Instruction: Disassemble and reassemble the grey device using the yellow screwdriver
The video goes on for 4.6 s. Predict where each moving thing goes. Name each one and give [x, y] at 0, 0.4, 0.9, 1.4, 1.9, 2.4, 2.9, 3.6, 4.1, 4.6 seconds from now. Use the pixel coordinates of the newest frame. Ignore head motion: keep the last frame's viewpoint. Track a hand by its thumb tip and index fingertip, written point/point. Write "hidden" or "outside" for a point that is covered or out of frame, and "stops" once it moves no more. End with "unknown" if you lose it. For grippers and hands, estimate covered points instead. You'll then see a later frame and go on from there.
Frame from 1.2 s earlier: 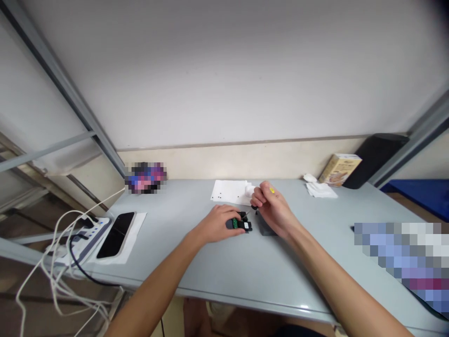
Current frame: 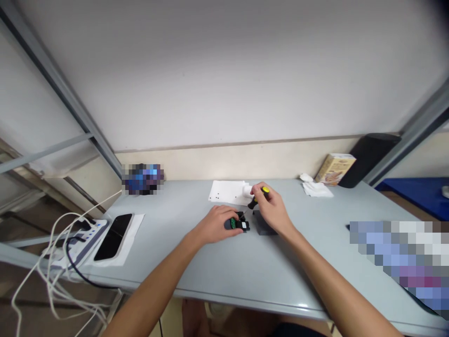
yellow and black screwdriver: [257, 199] [266, 196] [248, 192] [254, 193] stops
tiny black screw: hidden hidden hidden [235, 196] [227, 196] [224, 199] [224, 199] [224, 199] hidden hidden
left hand: [243, 233]/[239, 224] [243, 233]/[239, 224] [240, 232]/[240, 224] [242, 232]/[242, 220] [223, 201]/[223, 198] [225, 203]/[225, 204] [224, 202]/[225, 204] [223, 202]/[224, 203] [223, 205]/[224, 206] [221, 205]/[222, 207]
right hand: [254, 186]/[254, 196] [270, 178]/[265, 192] [250, 188]/[247, 189] [255, 186]/[252, 191] [264, 181]/[257, 189] [261, 182]/[255, 191] stops

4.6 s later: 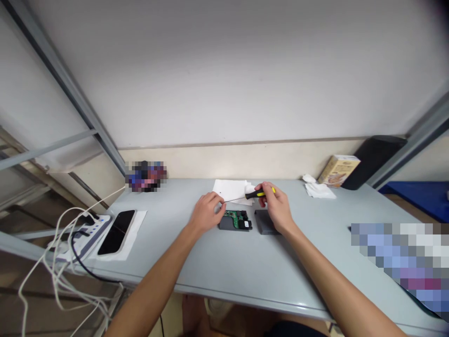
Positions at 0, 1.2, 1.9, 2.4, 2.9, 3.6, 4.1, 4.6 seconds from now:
yellow and black screwdriver: [253, 194] [254, 195] [253, 189] [252, 188] [252, 188] [249, 191] [246, 193] [240, 195]
right hand: [263, 182]/[256, 191] [263, 181]/[258, 192] [263, 181]/[260, 180] [262, 182]/[260, 176] [261, 182]/[260, 176] [256, 186]/[254, 179] [251, 189]/[250, 182] [244, 192]/[240, 183]

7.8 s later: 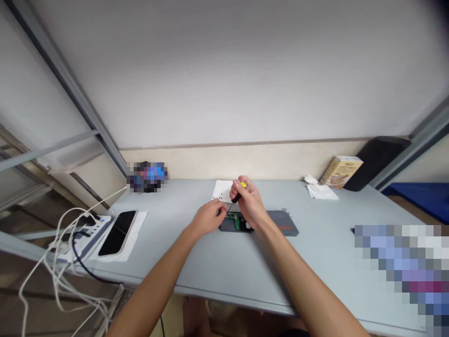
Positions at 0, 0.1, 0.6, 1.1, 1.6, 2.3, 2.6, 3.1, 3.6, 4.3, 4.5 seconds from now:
right hand: [235, 180]/[240, 183] [239, 177]/[238, 182] [235, 182]/[241, 186] [238, 179]/[233, 182] [243, 176]/[234, 179] [250, 174]/[240, 180] [239, 181]/[241, 184] [241, 178]/[236, 180] [246, 176]/[240, 184] stops

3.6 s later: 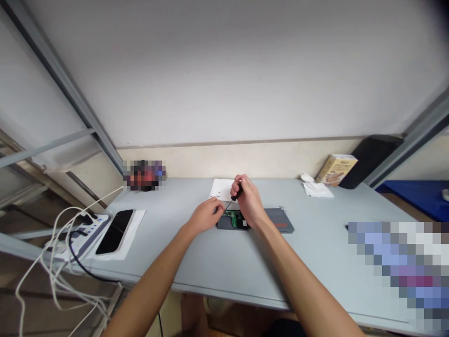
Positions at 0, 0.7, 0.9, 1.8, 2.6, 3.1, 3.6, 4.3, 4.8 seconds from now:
right hand: [243, 175]/[237, 182] [243, 174]/[239, 183] [246, 174]/[237, 178] [237, 178]/[244, 185] [240, 177]/[241, 186] [247, 173]/[237, 180] [239, 179]/[243, 186] [240, 178]/[241, 183] [234, 183]/[236, 179]

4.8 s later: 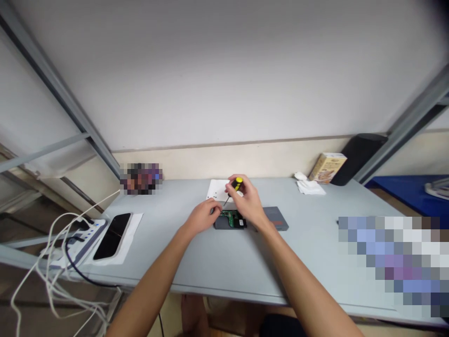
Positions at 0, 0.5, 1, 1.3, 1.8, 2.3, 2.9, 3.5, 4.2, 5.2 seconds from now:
yellow and black screwdriver: [234, 189] [283, 220] [268, 219] [264, 224] [263, 216] [237, 184] [244, 186] [242, 190] [243, 189] [250, 182]
grey device cover: [274, 218] [264, 220] [250, 219] [245, 220] [239, 219] [233, 207] stops
tiny black screw: hidden hidden hidden hidden hidden [215, 187] [220, 187] [217, 196] [217, 195] [220, 191]
left hand: [217, 210]/[222, 214] [224, 229]/[227, 206] [223, 233]/[227, 209] [226, 232]/[227, 208] [233, 237]/[233, 213] [223, 208]/[219, 217] [208, 192]/[212, 194] [217, 199]/[217, 199] [217, 198]/[218, 198] [219, 194]/[219, 186]
right hand: [230, 184]/[231, 179] [271, 230]/[262, 214] [253, 226]/[247, 213] [252, 232]/[243, 215] [251, 223]/[244, 211] [244, 174]/[240, 183] [251, 177]/[245, 184] [249, 178]/[243, 187] [250, 177]/[244, 187] [262, 171]/[253, 177]

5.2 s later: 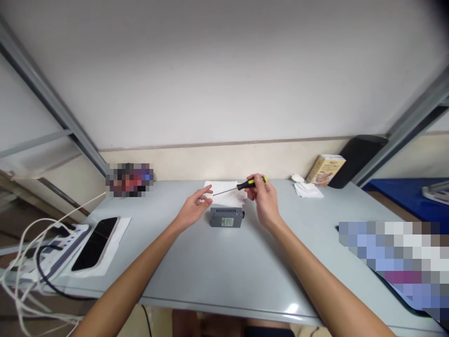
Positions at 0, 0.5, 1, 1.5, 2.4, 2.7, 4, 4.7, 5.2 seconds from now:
yellow and black screwdriver: [246, 184] [273, 188] [266, 190] [259, 185] [233, 193] [234, 194] [232, 194] [247, 191] [243, 194]
tiny black screw: [214, 195] [243, 210] [244, 209] [243, 210] hidden hidden hidden hidden hidden
tiny black screw: hidden hidden hidden hidden [209, 199] [209, 199] [206, 201] [213, 207] [216, 210]
left hand: [212, 197]/[213, 188] [230, 219]/[238, 211] [229, 218]/[238, 212] [228, 218]/[238, 214] [191, 190]/[197, 189] [201, 198]/[206, 197] [206, 203]/[208, 203] [208, 208]/[212, 209] [212, 214]/[215, 217]
right hand: [258, 173]/[249, 180] [282, 169]/[276, 182] [269, 173]/[265, 185] [266, 177]/[257, 169] [240, 189]/[238, 190] [241, 188]/[238, 190] [241, 187]/[237, 189] [259, 180]/[252, 186] [251, 184]/[245, 185]

